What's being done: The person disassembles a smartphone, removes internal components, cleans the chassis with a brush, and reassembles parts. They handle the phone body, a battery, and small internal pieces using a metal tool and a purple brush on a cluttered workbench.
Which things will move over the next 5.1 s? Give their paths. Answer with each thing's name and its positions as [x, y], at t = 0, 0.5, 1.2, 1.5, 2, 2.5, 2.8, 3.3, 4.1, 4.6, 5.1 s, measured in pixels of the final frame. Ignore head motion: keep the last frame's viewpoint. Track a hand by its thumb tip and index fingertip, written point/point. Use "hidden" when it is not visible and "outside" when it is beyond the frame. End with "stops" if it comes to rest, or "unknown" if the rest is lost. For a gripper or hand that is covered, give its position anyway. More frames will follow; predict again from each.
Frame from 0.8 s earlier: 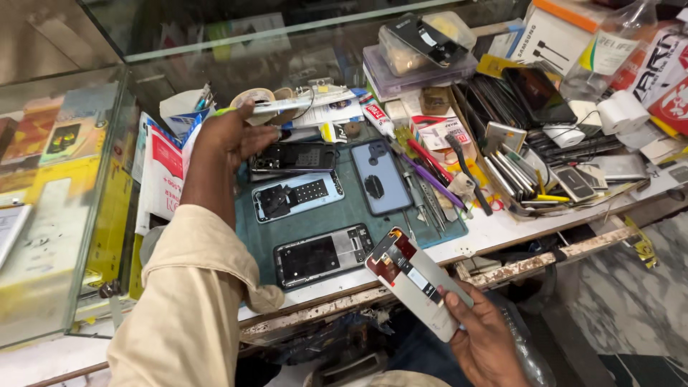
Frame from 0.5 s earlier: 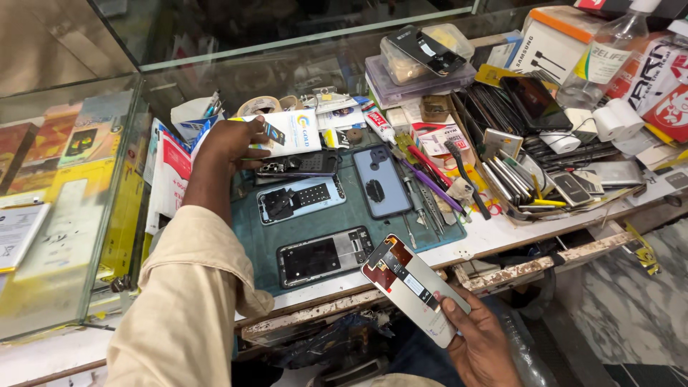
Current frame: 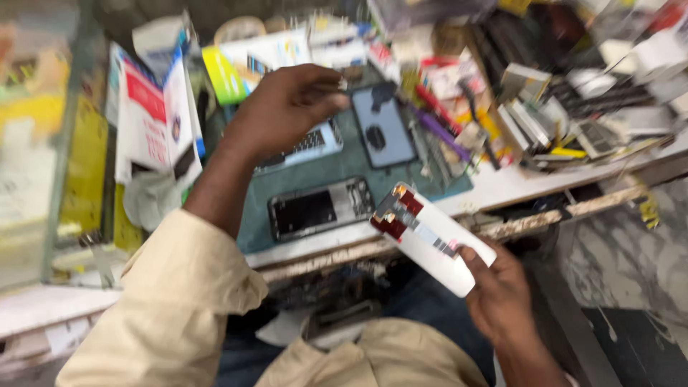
replacement phone screen with flex cable: [433, 239] [497, 344] [481, 302] [488, 288] [532, 314] [539, 276] [565, 272] [543, 307] [546, 322] [497, 307] [547, 336]
left hand: [348, 100]/[341, 74] [419, 373]/[403, 271] [450, 367]/[425, 275] [453, 373]/[421, 269] [432, 319]/[432, 294] [361, 290]/[351, 250] [399, 291]/[392, 264] [459, 290]/[440, 274] [450, 283]/[448, 270] [304, 229]/[300, 203] unknown
right hand: [466, 249]/[461, 237] [523, 322]/[511, 312] [492, 377]/[476, 248] [479, 345]/[472, 234] [507, 367]/[521, 243] [524, 320]/[541, 220] [538, 311]/[577, 222] [497, 336]/[580, 255] [490, 345]/[582, 267] [445, 329]/[510, 270] [495, 355]/[589, 307]

